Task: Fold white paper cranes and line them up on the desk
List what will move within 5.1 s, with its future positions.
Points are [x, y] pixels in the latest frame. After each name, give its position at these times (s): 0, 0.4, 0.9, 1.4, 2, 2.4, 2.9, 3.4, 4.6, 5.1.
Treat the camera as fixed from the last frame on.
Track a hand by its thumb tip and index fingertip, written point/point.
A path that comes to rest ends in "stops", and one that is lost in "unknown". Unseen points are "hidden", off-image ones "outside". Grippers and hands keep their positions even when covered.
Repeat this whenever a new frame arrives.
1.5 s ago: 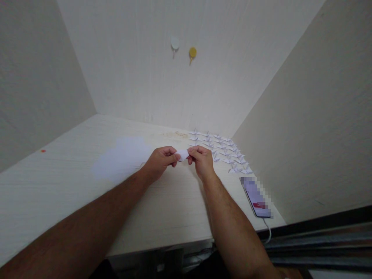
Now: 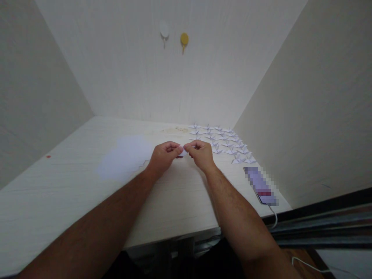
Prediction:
left hand: [185, 148]/[182, 150] [182, 147]/[178, 150] [183, 149]/[179, 153] [182, 150]/[183, 148] [182, 151]/[177, 146] [180, 152]/[176, 144] [180, 152]/[178, 150] [179, 152]/[177, 150] [180, 150]/[175, 146] [181, 150]/[179, 150]

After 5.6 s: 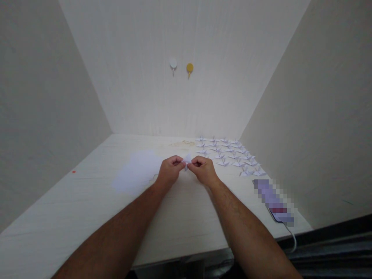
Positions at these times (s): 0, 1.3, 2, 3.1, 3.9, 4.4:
right hand: [188, 165]/[191, 168] [188, 165]/[191, 162] [193, 161]/[194, 160] [191, 163]/[189, 162] stops

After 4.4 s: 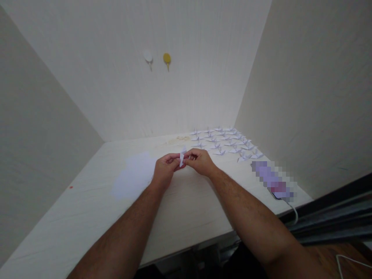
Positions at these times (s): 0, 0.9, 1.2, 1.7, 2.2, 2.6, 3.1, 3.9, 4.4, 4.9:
right hand: [183, 161]/[183, 158] [186, 160]/[184, 158] [186, 159]/[185, 160] [188, 158]/[186, 157] [191, 156]/[186, 156] [187, 158]/[186, 154] [186, 159]/[185, 160] stops

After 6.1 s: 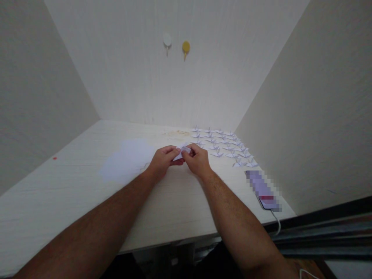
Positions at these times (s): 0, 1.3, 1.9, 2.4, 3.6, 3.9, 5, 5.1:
white folded paper: [181, 153] [179, 153] [180, 153] [181, 152] [174, 150] [173, 150] [179, 152] [179, 151]
left hand: [183, 150]/[182, 153] [183, 157]/[184, 145] [188, 158]/[186, 149] [182, 153]/[181, 144] [178, 154]/[175, 151] [179, 153]/[175, 152] [179, 152]/[179, 149] [178, 151]/[179, 148]
right hand: [184, 152]/[184, 153] [187, 151]/[183, 148] [189, 152]/[181, 152] [187, 151]/[185, 144] [176, 159]/[181, 149] [179, 156]/[182, 154] [182, 154]/[183, 152] [182, 154]/[183, 152]

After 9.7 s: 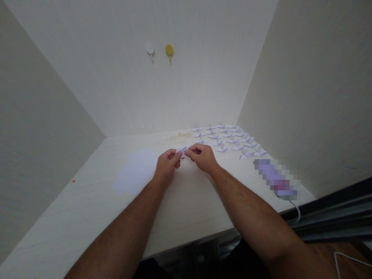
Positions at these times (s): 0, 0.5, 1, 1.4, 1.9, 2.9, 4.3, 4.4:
left hand: [183, 153]/[181, 156] [184, 154]/[181, 157] [183, 152]/[183, 148] [187, 155]/[182, 151] [190, 158]/[184, 152] [185, 152]/[182, 146] [187, 157]/[185, 152] [186, 156]/[184, 152]
right hand: [185, 152]/[188, 154] [187, 150]/[189, 152] [188, 151]/[190, 150] [187, 151]/[189, 152] [190, 150]/[190, 151] [190, 147]/[192, 149] [194, 149]/[191, 147] [193, 149]/[191, 147]

